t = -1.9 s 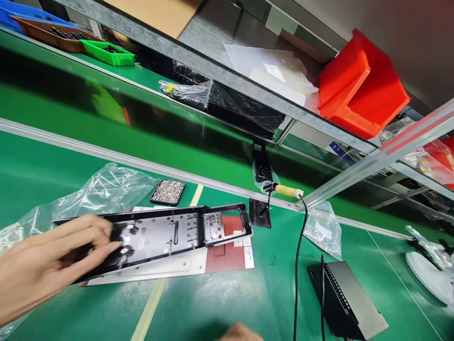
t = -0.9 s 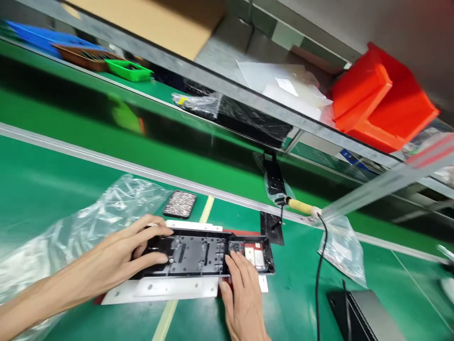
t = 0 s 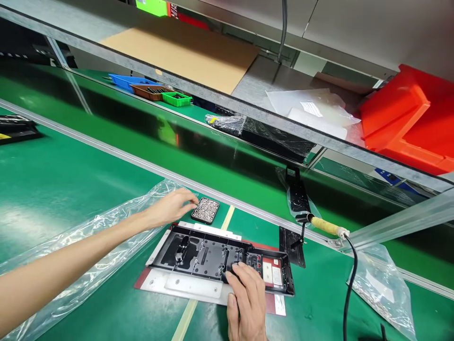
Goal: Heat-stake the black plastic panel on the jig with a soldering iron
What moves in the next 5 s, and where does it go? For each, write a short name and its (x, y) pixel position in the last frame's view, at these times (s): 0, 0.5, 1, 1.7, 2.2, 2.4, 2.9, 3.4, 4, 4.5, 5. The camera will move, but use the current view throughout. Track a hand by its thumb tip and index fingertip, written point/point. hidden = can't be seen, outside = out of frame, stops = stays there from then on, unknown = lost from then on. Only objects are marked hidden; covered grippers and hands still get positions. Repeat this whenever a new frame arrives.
yellow-handled soldering iron: (324, 225) (324, 225) (324, 225) (343, 226) (319, 240) (298, 242) (272, 239) (282, 243) (275, 244) (245, 248) (233, 245)
left hand: (194, 203)/(194, 204) (209, 207)/(208, 210) (213, 204)/(207, 209) (224, 258)/(222, 268) (225, 264)/(225, 270) (217, 267)/(224, 270) (214, 261)/(224, 270) (217, 265)/(222, 273) (208, 268)/(223, 269) (199, 243)/(211, 241) (189, 232)/(202, 228)
right hand: (236, 295)/(227, 276) (249, 282)/(239, 270) (306, 250)/(312, 241) (364, 221)/(365, 218) (344, 227)/(347, 228) (332, 226)/(317, 233) (299, 214)/(287, 234) (313, 212)/(300, 236) (302, 211)/(292, 237) (267, 209)/(263, 244) (251, 210)/(249, 242)

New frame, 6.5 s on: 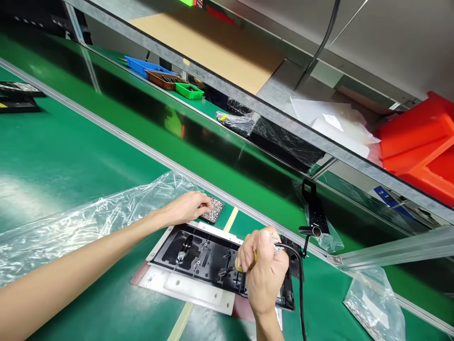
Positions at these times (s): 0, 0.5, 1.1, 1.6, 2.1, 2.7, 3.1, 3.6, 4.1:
left hand: (208, 207)/(207, 212) (208, 211)/(206, 217) (226, 243)/(223, 251) (228, 252)/(225, 258) (222, 249)/(227, 255) (221, 249)/(226, 256) (218, 236)/(226, 242) (202, 211)/(206, 212) (186, 198)/(187, 200)

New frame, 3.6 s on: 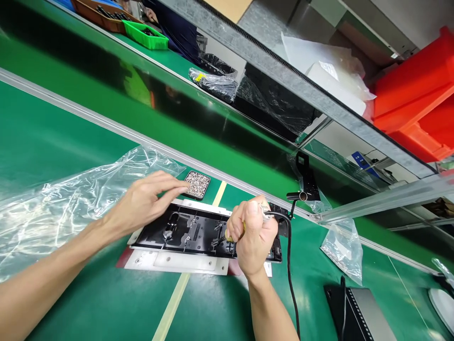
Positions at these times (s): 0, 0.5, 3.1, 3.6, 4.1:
left hand: (185, 189)/(191, 189) (167, 177)/(169, 179) unknown

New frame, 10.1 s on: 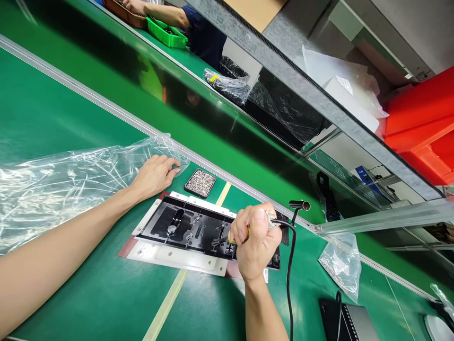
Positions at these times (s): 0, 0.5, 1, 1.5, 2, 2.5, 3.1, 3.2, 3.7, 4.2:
right hand: (253, 203)/(249, 229) (259, 204)/(250, 221) (267, 208)/(247, 219) (261, 209)/(245, 233) (256, 204)/(246, 234) (257, 202)/(248, 229) stops

